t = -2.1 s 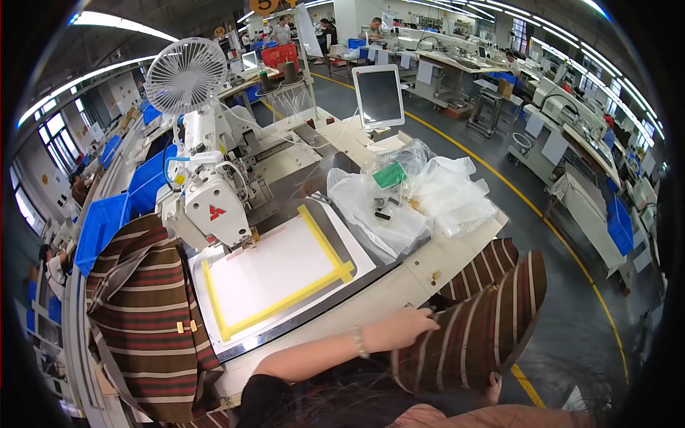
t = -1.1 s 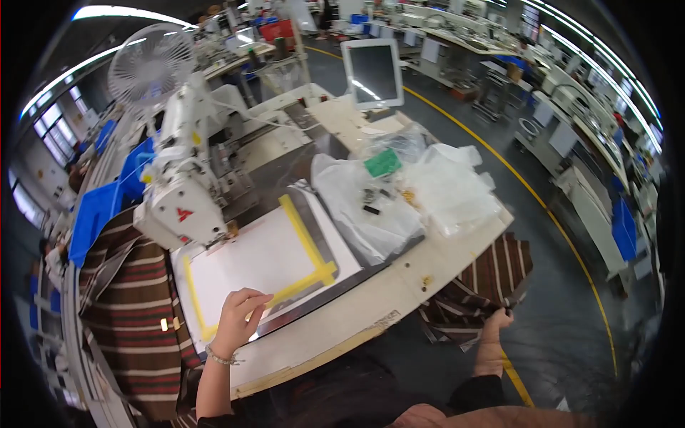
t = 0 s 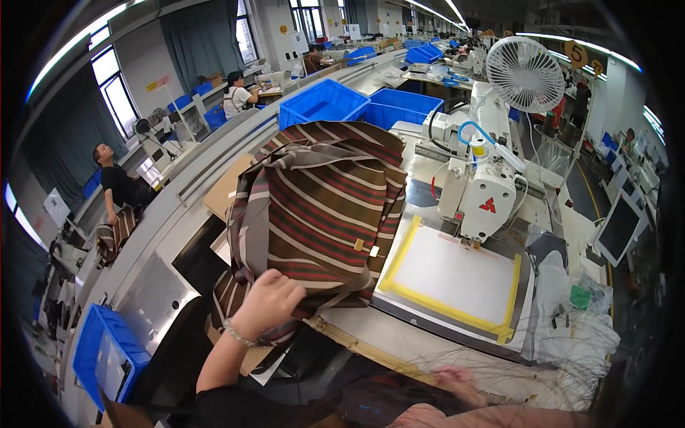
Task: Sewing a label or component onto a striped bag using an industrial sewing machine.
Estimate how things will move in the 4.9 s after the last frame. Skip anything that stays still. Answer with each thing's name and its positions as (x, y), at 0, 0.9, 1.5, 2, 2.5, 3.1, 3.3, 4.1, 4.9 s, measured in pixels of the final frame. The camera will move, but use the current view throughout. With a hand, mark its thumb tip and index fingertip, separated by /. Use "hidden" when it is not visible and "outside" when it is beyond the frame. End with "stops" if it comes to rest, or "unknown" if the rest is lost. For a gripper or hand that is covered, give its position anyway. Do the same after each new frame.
brown striped fabric bag: (319, 233) (434, 302) (463, 320) (466, 318) (463, 320) (446, 326) (445, 321) (445, 306) (446, 304)
left hand: (296, 299)/(295, 296) (390, 371)/(408, 363) (313, 277)/(335, 265) (382, 269)/(407, 252) (464, 285)/(473, 264) (438, 268)/(454, 267) (429, 269)/(447, 270) (429, 249)/(447, 253) (431, 244)/(445, 249)
right hand: (440, 376)/(432, 374) (522, 329)/(528, 305) (550, 330)/(563, 310) (528, 308)/(533, 293) (517, 292)/(517, 281) (497, 288)/(495, 283) (496, 288)/(488, 279) (495, 271)/(478, 262) (494, 269)/(482, 261)

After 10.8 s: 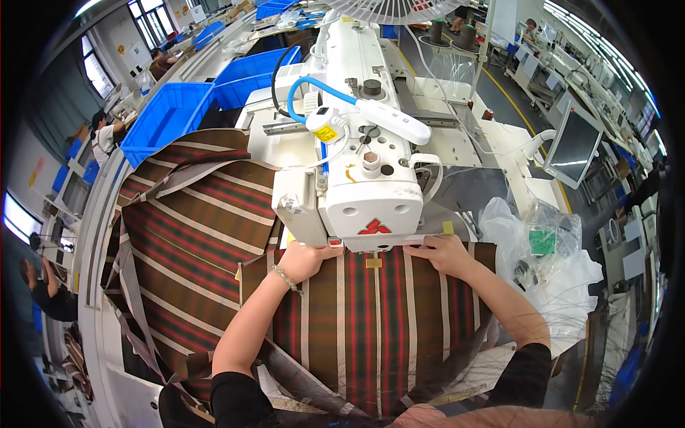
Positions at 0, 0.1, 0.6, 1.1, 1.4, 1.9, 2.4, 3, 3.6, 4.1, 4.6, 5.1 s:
small black strap tab: hidden hidden hidden hidden hidden hidden hidden hidden (517, 286) (522, 287) (420, 377) (415, 370)
left hand: (324, 253)/(339, 251) (323, 254)/(338, 252) (321, 254)/(338, 249) (337, 278)/(347, 255) (345, 283)/(348, 257) (328, 249)/(316, 246) (327, 247)/(322, 240) (321, 267)/(312, 238) (319, 317)/(318, 273) (363, 338)/(377, 297) (408, 381)/(421, 333) (409, 371)/(417, 355)
right hand: (428, 252)/(407, 249) (427, 252)/(406, 250) (427, 251)/(406, 249) (426, 248)/(407, 247) (426, 248)/(407, 247) (426, 248)/(406, 247) (426, 248)/(407, 246) (433, 260)/(419, 250) (529, 290)/(531, 289) (521, 294)/(526, 292) (420, 372)/(442, 350) (426, 366)/(434, 355)

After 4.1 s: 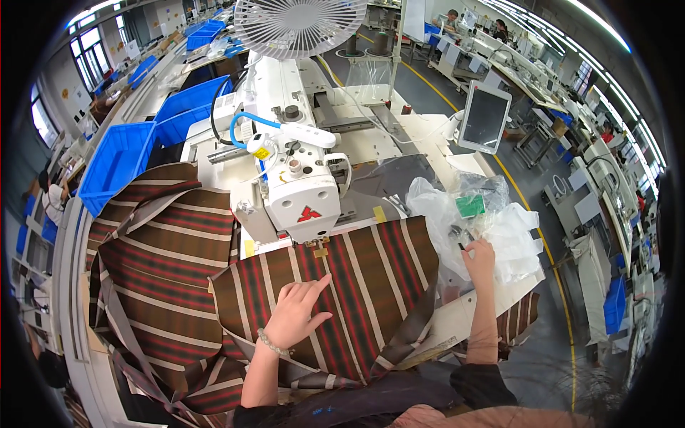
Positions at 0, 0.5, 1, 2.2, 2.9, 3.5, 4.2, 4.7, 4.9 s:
small black strap tab: (462, 247) (381, 331) (374, 326) (366, 304) (309, 307) (316, 313) (316, 318) (320, 318) (333, 316)
small gold metal ring: hidden hidden hidden hidden hidden (478, 237) (482, 239) (480, 240) (438, 256)
left hand: (327, 316)/(327, 276) (372, 338)/(368, 294) (370, 328)/(371, 313) (363, 309)/(363, 303) (315, 314)/(308, 300) (321, 320)/(314, 308) (320, 325)/(313, 313) (323, 324)/(317, 312) (332, 321)/(329, 314)
right hand: (463, 254)/(467, 251) (380, 329)/(392, 305) (381, 320)/(386, 311) (368, 315)/(367, 317) (479, 242)/(478, 241) (481, 241)/(483, 240) (484, 241)/(485, 243) (485, 242)/(486, 239) (443, 256)/(444, 252)

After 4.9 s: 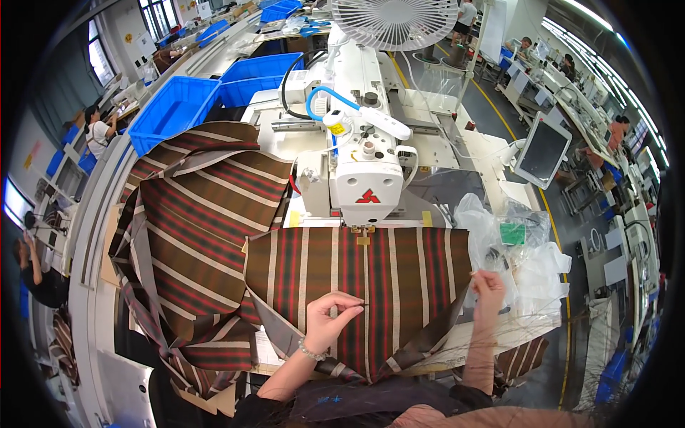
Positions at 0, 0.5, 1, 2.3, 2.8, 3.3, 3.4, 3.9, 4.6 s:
small black strap tab: (363, 304) (374, 308) (381, 305) (373, 297) (370, 298) (370, 299) (370, 300) (360, 308) (362, 312)
small gold metal ring: (473, 274) (379, 292) (379, 299) (372, 303) (371, 301) (369, 302) (368, 303) (362, 314) (363, 316)
left hand: (360, 308)/(359, 301) (369, 317)/(370, 317) (372, 322)/(378, 315) (363, 316)/(369, 306) (366, 302)/(364, 295) (365, 296)/(366, 301) (362, 295)/(366, 298) (356, 302)/(353, 285) (358, 299)/(347, 290)
right hand: (477, 276)/(479, 272) (382, 297)/(386, 280) (381, 302)/(384, 281) (374, 308)/(380, 300) (372, 306)/(377, 299) (374, 302)/(378, 300) (373, 304)/(376, 300) (364, 317)/(362, 309) (361, 314)/(363, 307)

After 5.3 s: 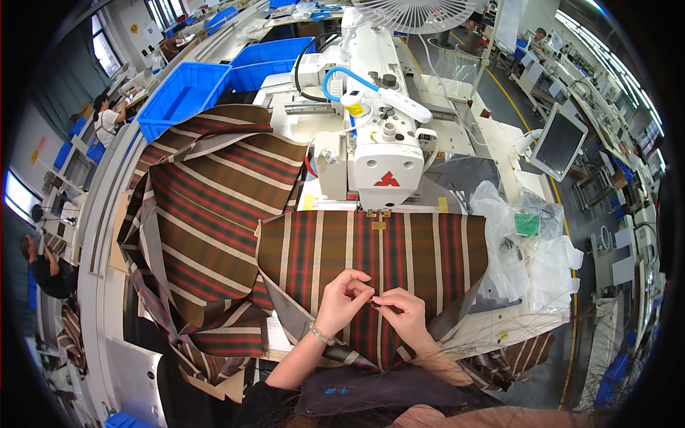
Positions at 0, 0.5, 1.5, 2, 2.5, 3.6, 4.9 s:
small black strap tab: (374, 302) (385, 244) (381, 220) stops
small gold metal ring: (375, 305) (385, 248) (380, 225) stops
left hand: (369, 291)/(365, 280) (363, 279)/(365, 258) (369, 233)/(374, 216) (368, 228)/(375, 216) stops
right hand: (378, 306)/(376, 299) (389, 250)/(388, 245) (382, 222)/(387, 218) stops

